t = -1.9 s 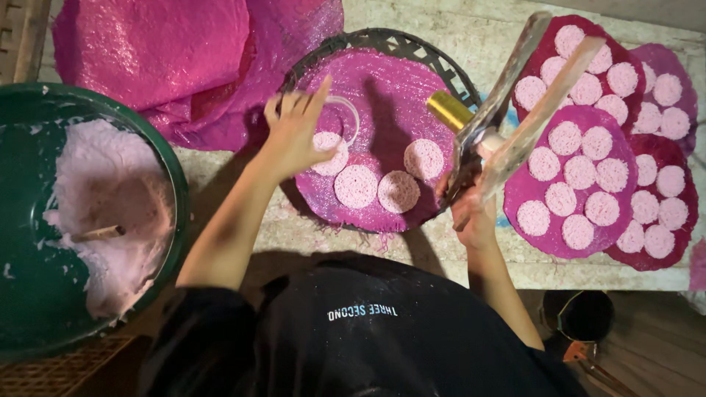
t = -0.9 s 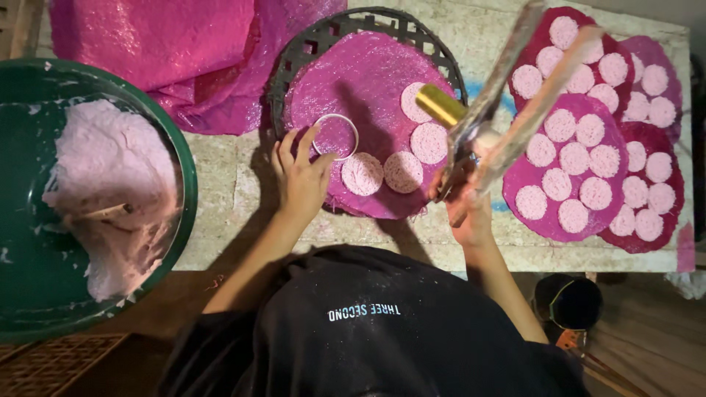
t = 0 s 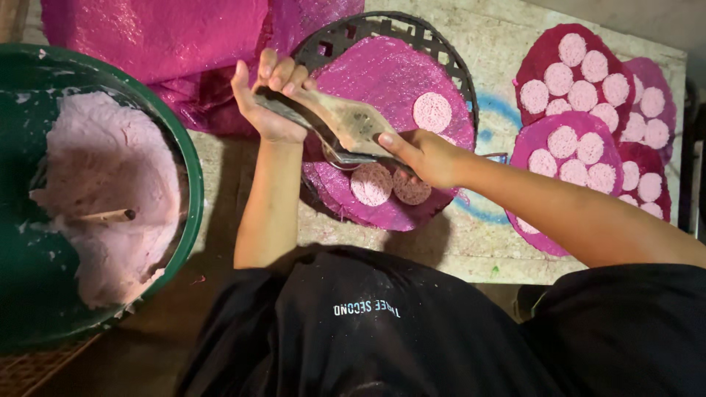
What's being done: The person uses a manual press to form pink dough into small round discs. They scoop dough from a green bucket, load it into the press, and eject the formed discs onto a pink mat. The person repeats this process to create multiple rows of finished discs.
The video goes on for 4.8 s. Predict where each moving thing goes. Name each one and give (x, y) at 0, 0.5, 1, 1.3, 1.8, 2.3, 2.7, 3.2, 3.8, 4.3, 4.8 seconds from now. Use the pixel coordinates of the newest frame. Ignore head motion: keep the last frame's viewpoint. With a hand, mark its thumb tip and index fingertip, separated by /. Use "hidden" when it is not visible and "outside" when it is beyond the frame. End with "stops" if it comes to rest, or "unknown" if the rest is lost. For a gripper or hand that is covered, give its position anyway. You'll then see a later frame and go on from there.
wooden dough press with brass nozzle: (347, 127) (362, 113) (359, 116) (358, 112) (402, 103) (527, 153) (539, 174) (403, 316) (304, 315) outside outside
white plastic ring mold: (343, 152) (343, 152) (343, 152) (343, 152) (347, 143) (385, 124) (402, 133) (395, 131) stops
wooden dough spatula: (106, 216) (106, 216) (106, 216) (106, 216) (106, 216) (106, 216) (106, 216) (106, 216) (106, 216) (106, 216) (15, 200)
left hand: (238, 68)/(266, 80) (265, 45)/(283, 61) (269, 59)/(284, 71) (266, 51)/(283, 63) (339, 159)/(325, 98) (378, 156)/(383, 89) (406, 162)/(426, 104) (416, 269)/(433, 217) (330, 266)/(333, 231) outside outside
right hand: (384, 136)/(394, 167) (391, 123)/(399, 136) (389, 125)/(404, 147) (387, 121)/(404, 141) (447, 147)/(415, 154) (545, 196)/(496, 199) (538, 229)/(501, 218) (475, 349)/(486, 265) (420, 340)/(420, 304) (51, 250)/outside (50, 202)/(31, 189)

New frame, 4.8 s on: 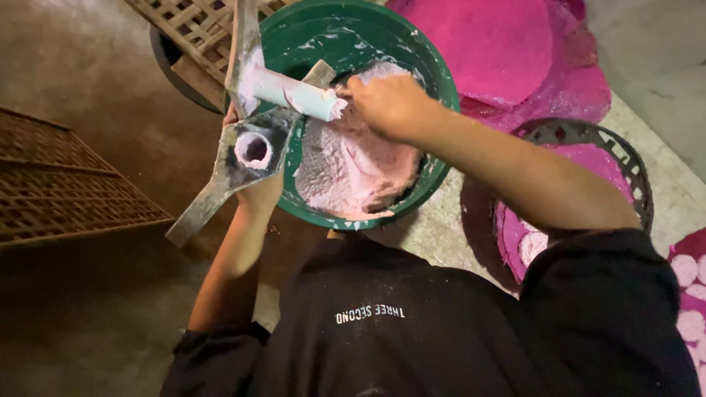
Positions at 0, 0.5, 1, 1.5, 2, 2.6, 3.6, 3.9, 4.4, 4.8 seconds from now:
wooden dough press with brass nozzle: (254, 124) (258, 124) (265, 114) (389, 139) (382, 140) (374, 138) (353, 90) (352, 86) (499, 158) (581, 265)
wooden dough spatula: (346, 95) (336, 129) (352, 165) (477, 144) (471, 164) (445, 156) (442, 162) (418, 151) (432, 142) (444, 134)
left hand: (274, 136)/(269, 128) (281, 143)/(273, 132) (286, 129)/(275, 116) (415, 160)/(411, 126) (420, 173)/(414, 128) (384, 146)/(390, 90) (381, 106)/(372, 69) (367, 107)/(369, 70) (474, 198)/(489, 170) (522, 280)/(536, 247)
right hand: (368, 110)/(364, 96) (339, 134)/(334, 128) (365, 176)/(357, 173) (522, 151)/(504, 137) (554, 191)/(538, 168) (511, 185)/(498, 157) (464, 178)/(459, 142) (444, 186)/(438, 156) (589, 159)/(598, 85) (654, 318)/outside

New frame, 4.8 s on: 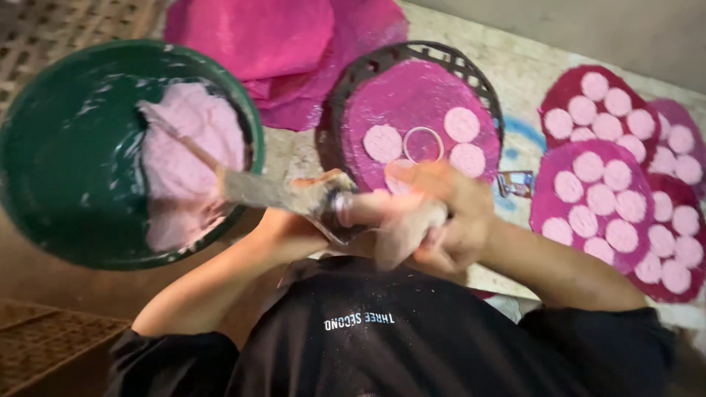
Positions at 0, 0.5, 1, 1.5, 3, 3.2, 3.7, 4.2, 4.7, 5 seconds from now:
wooden dough press with brass nozzle: (359, 210) (445, 177) (473, 153) (441, 142) (428, 125) (459, 120) (553, 157) (557, 171) (522, 159) (438, 142)
white plastic ring mold: (422, 147) (422, 147) (422, 147) (422, 147) (422, 147) (422, 147) (409, 140) (371, 118) (369, 141) (367, 147)
left hand: (349, 239)/(345, 203) (438, 201)/(449, 181) (394, 74)/(419, 77) (368, 80)/(379, 86) (366, 54)/(382, 58) (390, 127)/(392, 92) (410, 166)/(403, 109) (327, 126)/(321, 105) (367, 162)/(365, 160) (367, 122)/(366, 96)
right hand: (412, 232)/(411, 191) (496, 200)/(464, 151) (512, 160)/(484, 198) (476, 150)/(469, 193) (465, 142)/(455, 158) (496, 162)/(464, 165) (570, 210)/(521, 189) (574, 226)/(524, 202) (542, 205)/(490, 191) (473, 166)/(446, 188)

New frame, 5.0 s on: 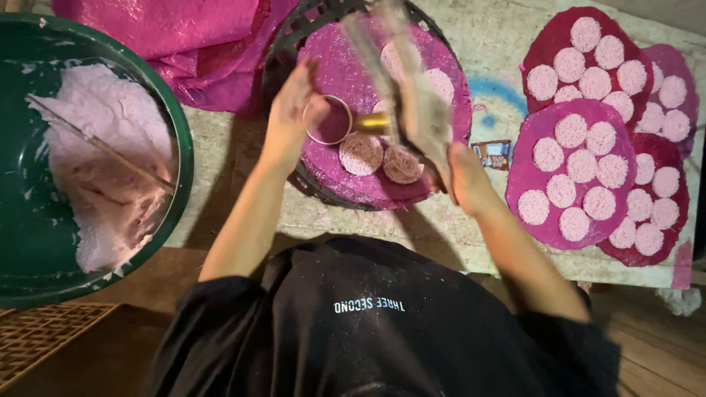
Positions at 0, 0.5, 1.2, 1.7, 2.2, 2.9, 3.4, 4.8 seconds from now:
wooden dough press with brass nozzle: (410, 112) (321, 97) (317, 90) (387, 53) (323, 366) (104, 328) outside outside
wooden dough spatula: (105, 147) (105, 147) (105, 147) (105, 147) (105, 147) (105, 147) hidden (10, 302)
left hand: (318, 102)/(316, 64) (187, 42)/(231, 54) (196, 35)/(231, 55) (302, 78)/(333, 35) (333, 348)/(349, 321) (157, 352)/(170, 330) outside outside
right hand: (451, 142)/(422, 165) (360, 96)/(380, 130) (353, 97)/(366, 117) (435, 79)/(441, 86) (391, 394)/(382, 307) (199, 228)/(205, 227) (110, 187)/(88, 148) (117, 267)/(54, 261)

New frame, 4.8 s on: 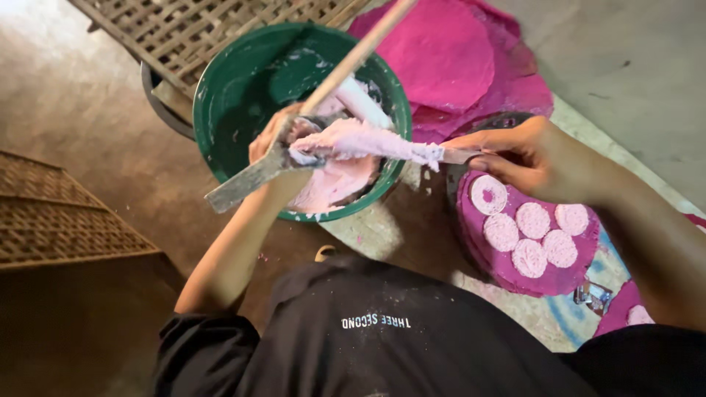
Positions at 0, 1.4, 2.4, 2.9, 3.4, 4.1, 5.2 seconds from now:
wooden dough press with brass nozzle: (296, 138) (335, 131) (318, 110) (301, 87) (481, 165) (555, 246) (533, 181)
wooden dough spatula: (408, 152) (408, 120) (369, 165) (372, 149) (360, 127) stops
left hand: (309, 131)/(300, 108) (331, 129)/(334, 97) (338, 106)/(315, 70) (267, 57)/(292, 69) (434, 213)/(456, 199) (532, 280)/(540, 259) (504, 99)/(520, 108)
right hand: (473, 168)/(443, 147) (509, 162)/(493, 149) (403, 190)/(393, 162) (397, 183)/(384, 158) (593, 164)/(578, 94) (587, 278)/(647, 226) (561, 210)/(531, 241)

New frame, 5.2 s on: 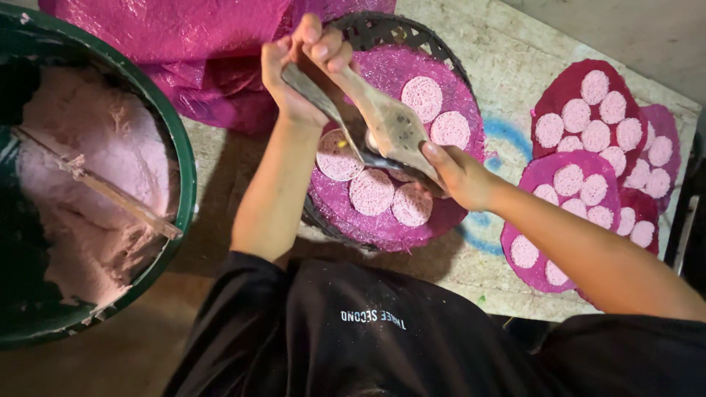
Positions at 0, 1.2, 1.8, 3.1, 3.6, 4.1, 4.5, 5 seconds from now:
wooden dough press with brass nozzle: (381, 130) (510, 172) (529, 187) (407, 104) (388, 100) (401, 89) (396, 77) (552, 153)
white plastic ring mold: (340, 154) (353, 143) (371, 102) (384, 121) (384, 121) (384, 121) (384, 121) (396, 103)
left hand: (283, 39)/(310, 45) (341, 170)/(348, 108) (365, 133)/(375, 59) (329, 35)/(341, 41) (308, 18)/(327, 27) (321, 7)/(339, 15) (330, 5)/(349, 29) (382, 133)/(380, 53)
right hand: (430, 146)/(418, 183) (533, 233)/(472, 186) (539, 248)/(486, 196) (444, 117)/(440, 154) (422, 118)/(421, 152) (434, 100)/(438, 138) (443, 115)/(427, 138) (567, 214)/(510, 190)

